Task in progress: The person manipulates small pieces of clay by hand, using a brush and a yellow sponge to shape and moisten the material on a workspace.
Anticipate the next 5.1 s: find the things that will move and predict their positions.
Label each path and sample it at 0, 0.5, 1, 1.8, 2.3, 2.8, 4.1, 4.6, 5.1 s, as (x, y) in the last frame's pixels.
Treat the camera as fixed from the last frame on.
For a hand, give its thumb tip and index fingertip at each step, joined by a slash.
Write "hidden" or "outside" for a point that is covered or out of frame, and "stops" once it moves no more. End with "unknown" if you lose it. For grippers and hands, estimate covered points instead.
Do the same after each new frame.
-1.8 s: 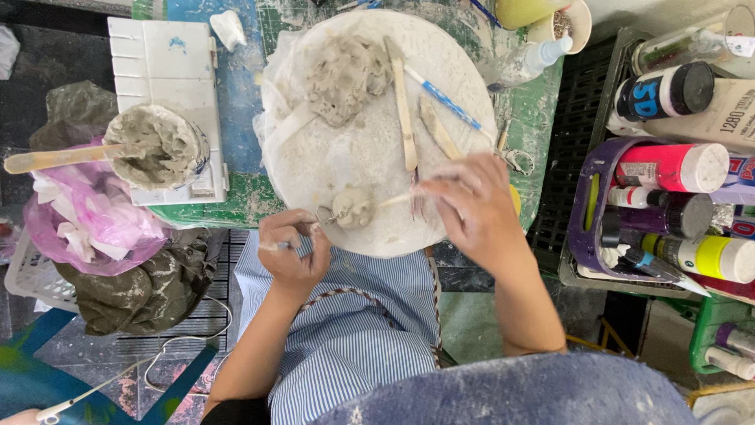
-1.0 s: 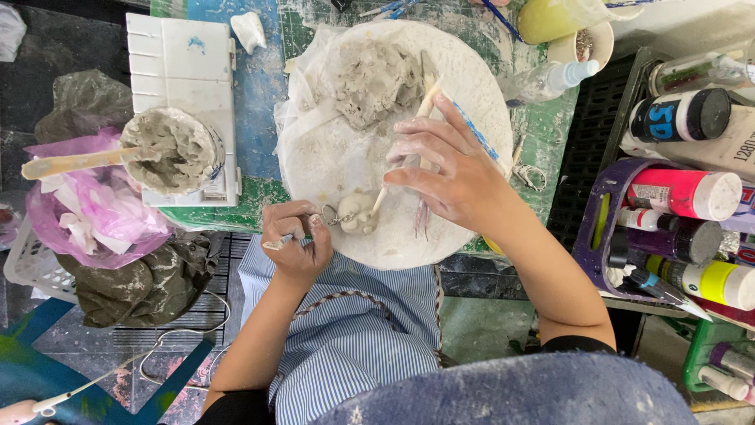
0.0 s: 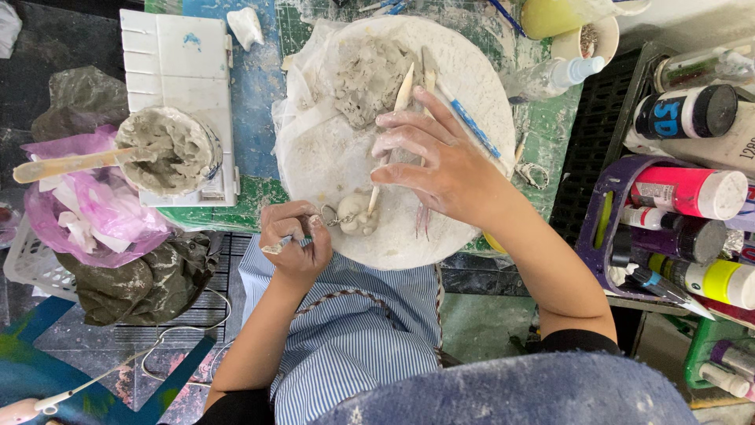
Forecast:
pointed wooden sculpting stick: (392, 138) (428, 138) (426, 148) stops
thin blue paintbrush: (295, 241) (294, 239) (295, 237) (295, 237) (293, 237) (294, 237) (293, 238) (247, 195) (252, 208)
left hand: (313, 216)/(298, 231) (313, 214)/(298, 231) (315, 213)/(300, 227) (314, 212)/(299, 228) (314, 214)/(299, 228) (315, 212)/(300, 228) (313, 214)/(298, 230) (279, 184)/(266, 186) (286, 197)/(271, 203)
right hand: (408, 180)/(380, 183) (437, 156)/(415, 152) (401, 223)/(381, 209) (399, 224)/(375, 211) (399, 220)/(377, 205) (388, 228)/(390, 223) (401, 237)/(395, 234) (376, 239)/(375, 196) (380, 238)/(373, 202)

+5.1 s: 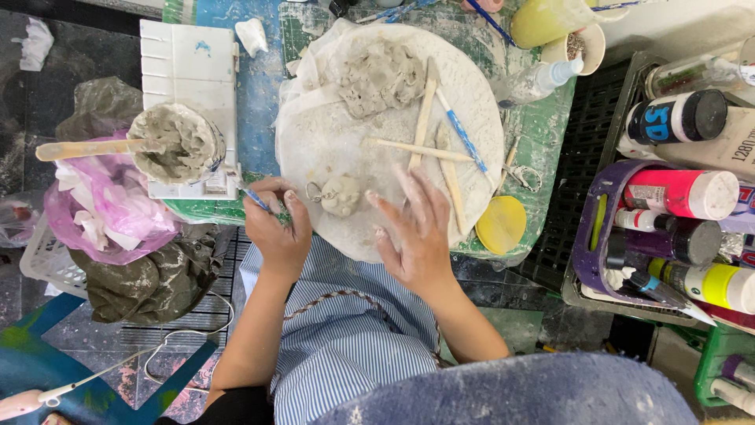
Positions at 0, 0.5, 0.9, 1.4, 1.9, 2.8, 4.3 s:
thin blue paintbrush: (260, 202) (302, 277) (477, 280) (442, 260) (458, 266) (467, 191) (455, 152)
left hand: (292, 193)/(278, 198) (306, 263)/(306, 261) (390, 301)/(382, 286) (335, 237)/(333, 233) stops
right hand: (380, 232)/(373, 196) (420, 251)/(432, 251) (454, 247)/(443, 235) (419, 240)/(418, 231) (438, 247)/(434, 242) (432, 188)/(422, 194) (431, 162)/(423, 157)

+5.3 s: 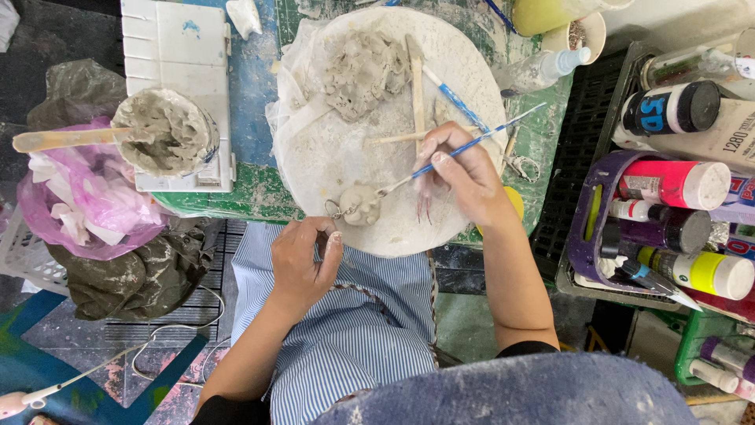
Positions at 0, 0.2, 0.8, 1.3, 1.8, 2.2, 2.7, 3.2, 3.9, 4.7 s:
thin blue paintbrush: (462, 149) (474, 147) (467, 164) (486, 193) (529, 187) (571, 240) (494, 157) (474, 138) (456, 121) (447, 120)
left hand: (336, 235)/(332, 232) (339, 235)/(333, 233) (339, 235)/(334, 233) (341, 237)/(335, 235) (374, 284)/(368, 282) (346, 240)/(331, 228) (386, 241)/(344, 204) stops
right hand: (438, 156)/(428, 153) (451, 152)/(440, 150) (448, 169)/(438, 162) (458, 198)/(448, 189) (504, 180)/(496, 173) (542, 229)/(544, 224) (471, 184)/(475, 172) (465, 177)/(468, 167) (455, 167)/(460, 156) (449, 167)/(453, 159)

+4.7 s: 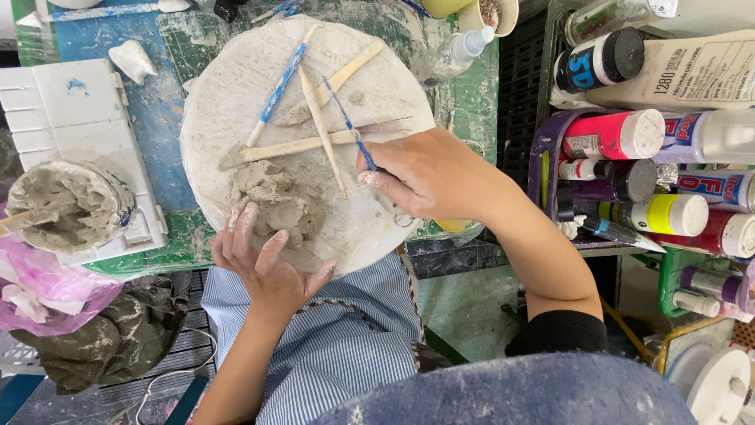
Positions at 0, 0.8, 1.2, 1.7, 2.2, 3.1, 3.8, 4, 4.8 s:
thin blue paintbrush: (355, 133) (377, 91) (383, 93) (467, 257) (464, 247) (472, 246) (419, 271) (427, 267) (382, 289)
left hand: (335, 259)/(281, 233) (333, 261)/(280, 234) (335, 261)/(282, 233) (348, 271)/(313, 258) (343, 262)/(295, 249) (278, 262)/(206, 236) (309, 276)/(286, 257) stops
right hand: (368, 181)/(372, 170) (369, 133)/(378, 133) (375, 136)/(373, 141) (446, 234)/(457, 234) (443, 224)/(457, 222) (461, 231)/(472, 222) (390, 258)/(401, 251) (396, 256)/(409, 249) (363, 283)/(368, 271)

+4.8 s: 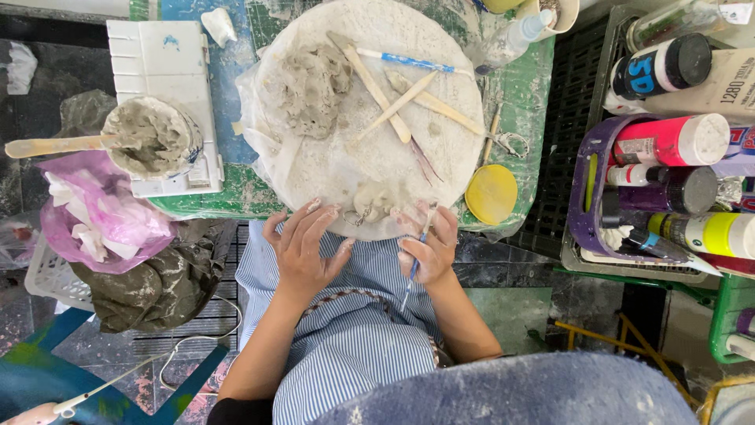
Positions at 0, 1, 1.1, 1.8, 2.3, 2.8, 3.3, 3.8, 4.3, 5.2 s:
thin blue paintbrush: (416, 260) (427, 259) (430, 253) (443, 266) (434, 263) (440, 263) (454, 255) (466, 251) (443, 274) (448, 264)
left hand: (350, 237)/(329, 215) (363, 250)/(328, 216) (362, 250)/(329, 218) (363, 248)/(330, 217) (364, 250)/(332, 217) (364, 248)/(332, 216) (365, 250)/(332, 218) (364, 250)/(334, 219) (376, 265)/(351, 230) (385, 270)/(363, 237)
right hand: (399, 251)/(405, 241) (406, 251)/(407, 237) (413, 247)/(414, 232) (424, 253)/(434, 245) (415, 248)/(422, 241) (426, 254)/(430, 242) (446, 242)/(442, 235) (458, 233)/(450, 229) (423, 251)/(434, 250) (431, 243)/(444, 241)

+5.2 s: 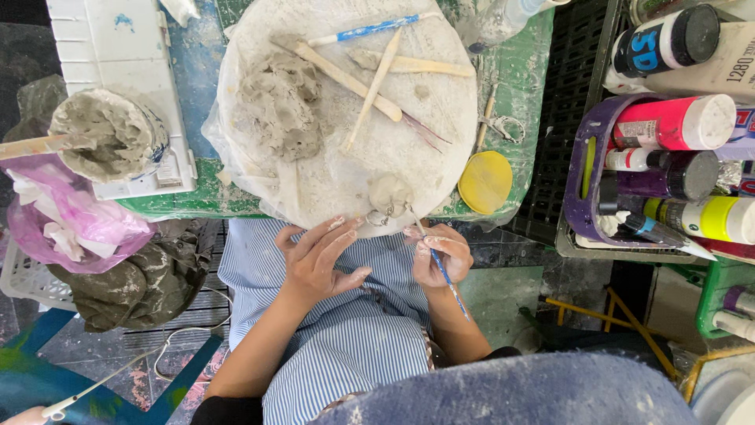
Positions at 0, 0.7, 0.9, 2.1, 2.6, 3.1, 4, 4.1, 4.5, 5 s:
thin blue paintbrush: (439, 262) (454, 254) (459, 254) (471, 252) (472, 263) (459, 252) (388, 229) (387, 225) (391, 226) (398, 219)
left hand: (373, 268)/(350, 234) (372, 267)/(348, 234) (369, 266)/(345, 233) (368, 268)/(344, 232) (366, 266)/(342, 232) (325, 241)/(295, 213) (317, 216)/(278, 215) (323, 212)/(283, 206) (321, 219)/(280, 205) (319, 236)/(277, 213)
right hand: (421, 239)/(435, 237) (437, 236)/(446, 231) (443, 238)/(450, 230) (447, 231)/(441, 223) (453, 246)/(442, 235) (437, 238)/(445, 228) (372, 210)/(377, 203) (372, 204)/(377, 197) (378, 200)/(376, 188) (389, 193)/(381, 185)

